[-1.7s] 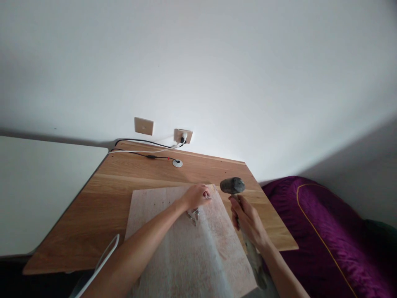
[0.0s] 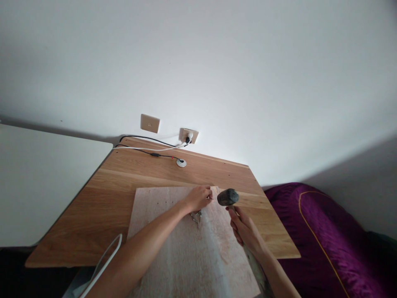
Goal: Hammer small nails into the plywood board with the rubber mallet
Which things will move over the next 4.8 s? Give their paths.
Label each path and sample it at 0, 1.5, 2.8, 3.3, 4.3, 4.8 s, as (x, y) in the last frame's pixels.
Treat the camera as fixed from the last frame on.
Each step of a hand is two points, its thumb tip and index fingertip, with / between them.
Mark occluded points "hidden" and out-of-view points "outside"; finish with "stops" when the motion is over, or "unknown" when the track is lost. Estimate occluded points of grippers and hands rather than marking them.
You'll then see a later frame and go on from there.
rubber mallet: (231, 206) (227, 203) (228, 201) (227, 203) (229, 217) (229, 217)
left hand: (211, 200)/(211, 201) (212, 203)/(212, 198) (214, 208)/(215, 188) (214, 208)/(217, 189) (197, 214)/(200, 211) (198, 218)/(201, 223)
right hand: (229, 209)/(226, 211) (224, 205)/(223, 207) (226, 204)/(223, 204) (223, 207)/(220, 208) (229, 221)/(224, 224) (229, 221)/(223, 225)

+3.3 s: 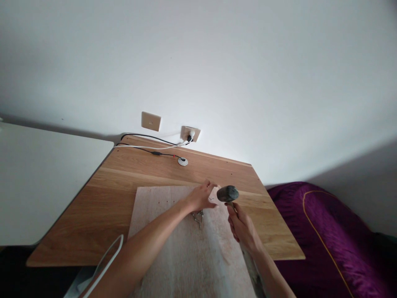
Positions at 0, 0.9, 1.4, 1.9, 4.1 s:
rubber mallet: (230, 203) (232, 217) (232, 217) (234, 222) (235, 223)
left hand: (216, 208)/(219, 188) (199, 214)/(202, 210) (200, 218)/(203, 223) (201, 217)/(205, 224) (205, 207)/(212, 206)
right hand: (226, 207)/(223, 208) (232, 221)/(227, 224) (232, 222)/(226, 225) (234, 224)/(227, 224) (234, 226)/(227, 227)

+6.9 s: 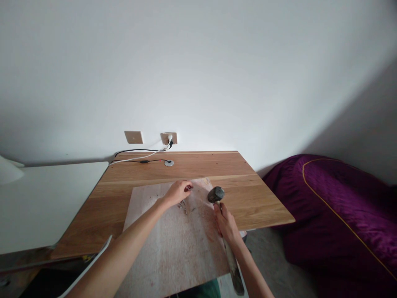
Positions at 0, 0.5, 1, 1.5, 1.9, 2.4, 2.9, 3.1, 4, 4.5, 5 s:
rubber mallet: (218, 203) (218, 203) (219, 203) (218, 202) (218, 203) (202, 190) (205, 192) (205, 192) (203, 191) stops

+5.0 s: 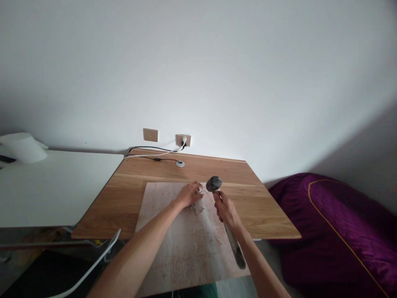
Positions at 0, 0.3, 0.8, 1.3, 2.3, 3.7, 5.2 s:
rubber mallet: (216, 192) (212, 194) (218, 195) (215, 193) (217, 193) (218, 208) (219, 208)
left hand: (202, 195)/(203, 190) (203, 196)/(202, 189) (201, 193)/(203, 193) (202, 196)/(202, 190) (201, 193)/(201, 194) (202, 205)/(206, 202) (192, 191)/(195, 190)
right hand: (213, 194)/(212, 199) (210, 194)/(209, 199) (216, 195)/(216, 200) (211, 193)/(210, 198) (213, 194)/(213, 199) (216, 208)/(212, 213) (215, 207)/(212, 214)

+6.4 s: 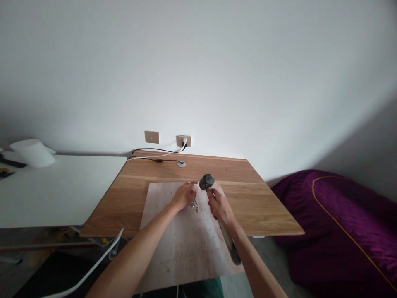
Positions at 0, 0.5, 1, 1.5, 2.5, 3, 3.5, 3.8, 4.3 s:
rubber mallet: (210, 190) (211, 192) (204, 193) (210, 192) (207, 189) (209, 191) (205, 191) (214, 199) (216, 204)
right hand: (207, 193)/(206, 198) (208, 192)/(207, 198) (203, 192)/(203, 198) (208, 192)/(207, 198) (205, 190)/(203, 195) (207, 191)/(207, 198) (204, 193)/(203, 198) (213, 200)/(211, 205) (215, 206)/(212, 209)

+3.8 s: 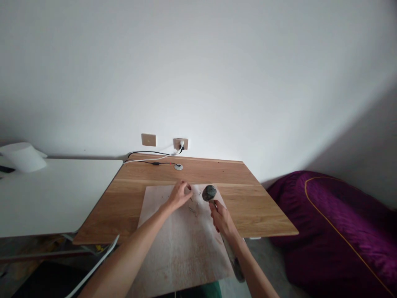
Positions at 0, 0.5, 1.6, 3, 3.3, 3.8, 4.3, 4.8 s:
rubber mallet: (212, 201) (213, 207) (213, 207) (213, 207) (213, 207) (193, 195) (199, 193) (199, 192)
right hand: (210, 202)/(208, 207) (213, 208)/(209, 211) (213, 209)/(209, 211) (213, 209)/(209, 211) (213, 209)/(209, 211) (193, 195)/(191, 201) (199, 193)/(197, 200) (198, 194)/(196, 199)

